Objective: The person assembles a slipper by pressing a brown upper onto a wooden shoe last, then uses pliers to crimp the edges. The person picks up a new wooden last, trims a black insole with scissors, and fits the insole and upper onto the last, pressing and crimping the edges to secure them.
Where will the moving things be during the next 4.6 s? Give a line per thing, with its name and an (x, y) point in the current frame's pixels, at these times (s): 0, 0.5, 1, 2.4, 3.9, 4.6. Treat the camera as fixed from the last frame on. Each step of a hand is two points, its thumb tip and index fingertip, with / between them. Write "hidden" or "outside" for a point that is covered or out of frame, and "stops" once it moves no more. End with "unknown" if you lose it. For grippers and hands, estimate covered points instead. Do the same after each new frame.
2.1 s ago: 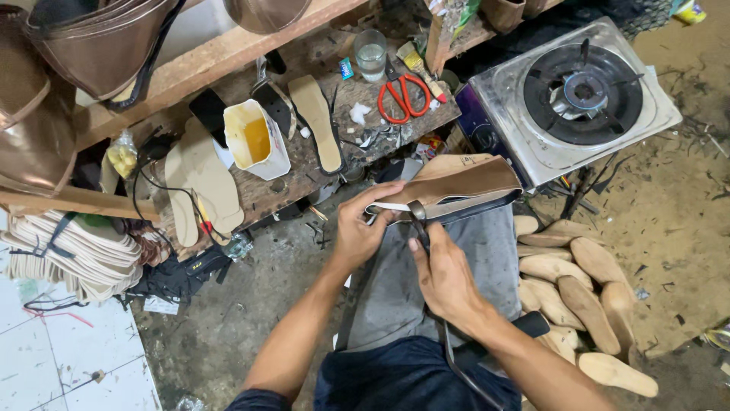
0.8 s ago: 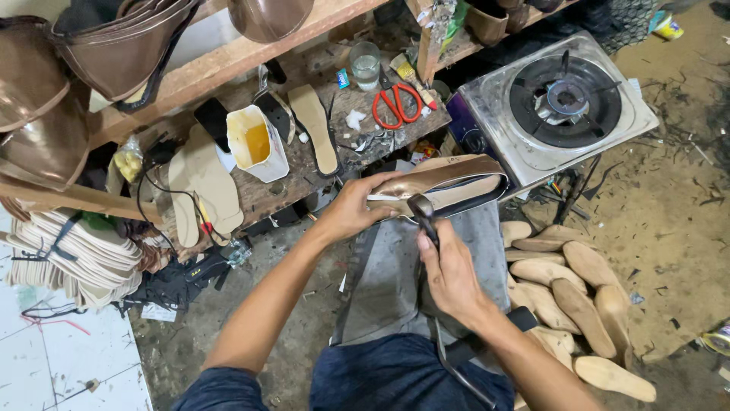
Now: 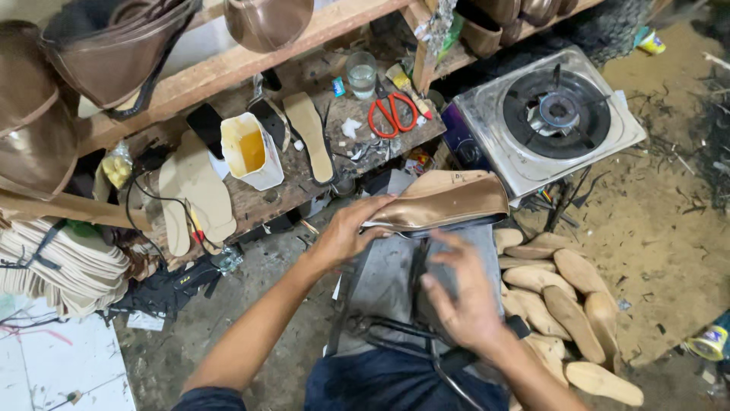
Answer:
wooden shoe last with brown upper: (439, 202) (436, 230) (480, 216) (610, 108) (445, 205) (453, 202)
black lasting pliers: (394, 336) (394, 336) (394, 336) (394, 336) (426, 311) (529, 198)
left hand: (388, 237)/(392, 197) (379, 222)/(385, 208) (438, 248)/(439, 209) (402, 238)/(413, 221) (469, 181)/(472, 145) (477, 206)/(489, 174)
right hand: (440, 269)/(454, 252) (467, 260)/(470, 242) (495, 250)/(507, 224) (631, 97)/(638, 86) (438, 321)/(430, 309) (499, 200)/(519, 194)

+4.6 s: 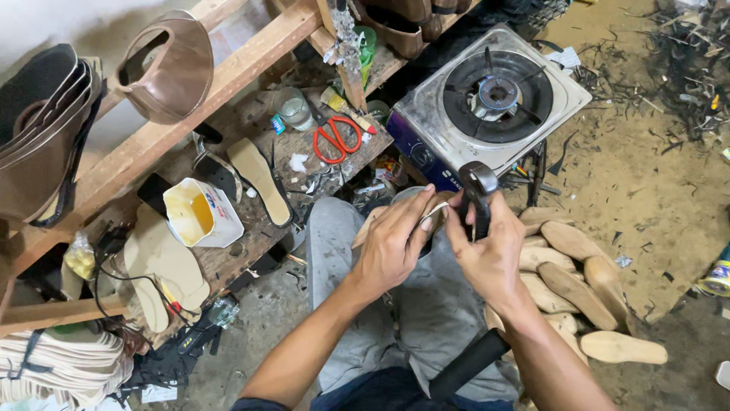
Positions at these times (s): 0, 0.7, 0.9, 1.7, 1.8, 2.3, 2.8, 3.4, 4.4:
wooden shoe last with brown upper: (401, 223) (405, 231) (404, 232) (403, 231) (402, 230) (400, 231) (400, 228) (411, 238) (411, 245)
black lasting pliers: (478, 200) (476, 257) (489, 257) (486, 255) (476, 253) (475, 229) (464, 221) (457, 220) (460, 215)
left hand: (427, 221)/(430, 186) (426, 230)/(429, 195) (426, 235)/(431, 200) (430, 231)/(440, 193) (432, 231)/(439, 191) (433, 228)/(448, 187) (430, 217)/(436, 176) (423, 213)/(430, 177) (428, 209)/(435, 184)
right hand: (447, 210)/(463, 200) (469, 272)/(457, 269) (485, 258)/(471, 260) (471, 249)/(467, 260) (461, 245)/(459, 261) (471, 246)/(474, 240) (454, 238)/(463, 234) (468, 241)/(471, 224) (479, 239)/(481, 229)

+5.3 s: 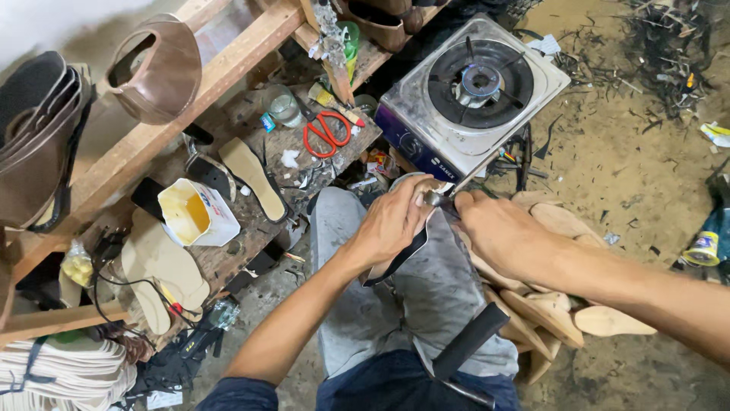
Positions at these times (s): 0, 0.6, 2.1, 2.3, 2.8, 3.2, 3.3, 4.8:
wooden shoe last with brown upper: (401, 234) (400, 239) (405, 238) (395, 240) (397, 255) (399, 255) (399, 269) (406, 274)
black lasting pliers: (445, 201) (447, 208) (409, 346) (404, 367) stops
cobbler's hammer with black handle: (464, 345) (464, 345) (464, 345) (463, 374) (517, 271) (585, 311) (419, 223) (438, 270)
left hand: (419, 197)/(426, 176) (420, 199)/(429, 179) (414, 202)/(429, 172) (395, 187)/(411, 180) (399, 217)/(408, 199) (405, 221)/(408, 199) (404, 223)/(406, 198) (365, 196)/(417, 201)
right hand: (468, 224)/(474, 212) (456, 228)/(465, 214) (428, 352)/(422, 330) (479, 362)/(452, 331) (512, 293)/(510, 261) (486, 269)/(478, 244) (422, 241)/(428, 234) (437, 278)/(442, 264)

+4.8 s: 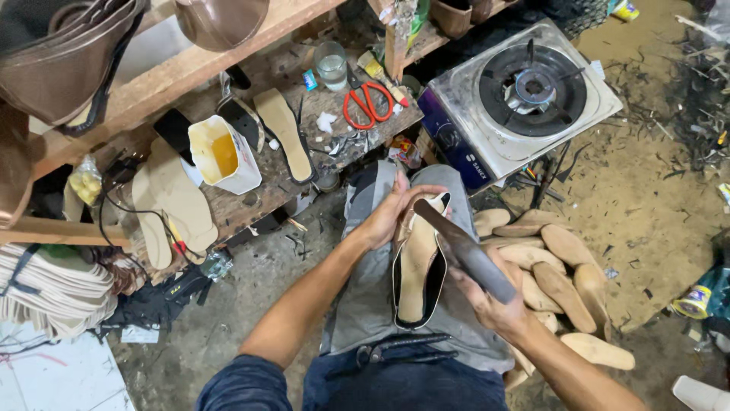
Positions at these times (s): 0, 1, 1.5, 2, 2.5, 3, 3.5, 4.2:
wooden shoe last with brown upper: (420, 261) (419, 266) (418, 267) (413, 220) (446, 273) (582, 104) (608, 71) (419, 244)
cobbler's hammer with black handle: (473, 260) (454, 236) (470, 253) (462, 367) (447, 356) stops
left hand: (397, 176)/(445, 193) (399, 178)/(445, 199) (402, 188)/(440, 205) (426, 235)/(428, 199) (430, 214)/(449, 178) (394, 233)/(407, 219) (393, 231)/(405, 216) (398, 197)/(410, 174)
right hand: (453, 272)/(460, 259) (454, 260)/(465, 247) (460, 282)/(467, 285) (489, 338)/(497, 329) (496, 284)/(438, 258) (587, 117)/(593, 86) (583, 95)/(566, 72) (451, 257)/(418, 267)

